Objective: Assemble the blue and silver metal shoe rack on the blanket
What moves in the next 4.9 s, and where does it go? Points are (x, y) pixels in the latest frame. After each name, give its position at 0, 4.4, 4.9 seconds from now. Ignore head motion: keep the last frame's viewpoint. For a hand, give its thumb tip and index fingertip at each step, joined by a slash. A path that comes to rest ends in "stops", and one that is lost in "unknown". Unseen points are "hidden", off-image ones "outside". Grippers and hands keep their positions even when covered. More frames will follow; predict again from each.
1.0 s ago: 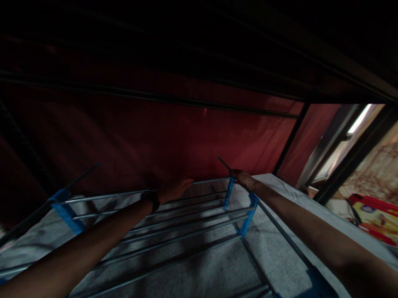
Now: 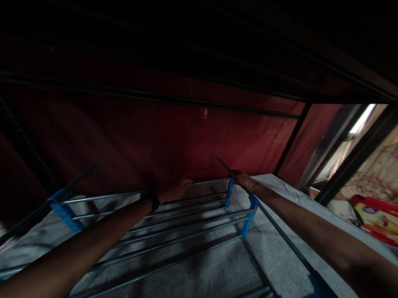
long silver metal rod: (159, 190) (169, 188) (169, 189)
left hand: (192, 183)/(195, 185) (81, 191)/(81, 203) (87, 196)/(78, 201)
right hand: (229, 173)/(227, 174) (221, 183)/(219, 185) (222, 184)/(220, 187)

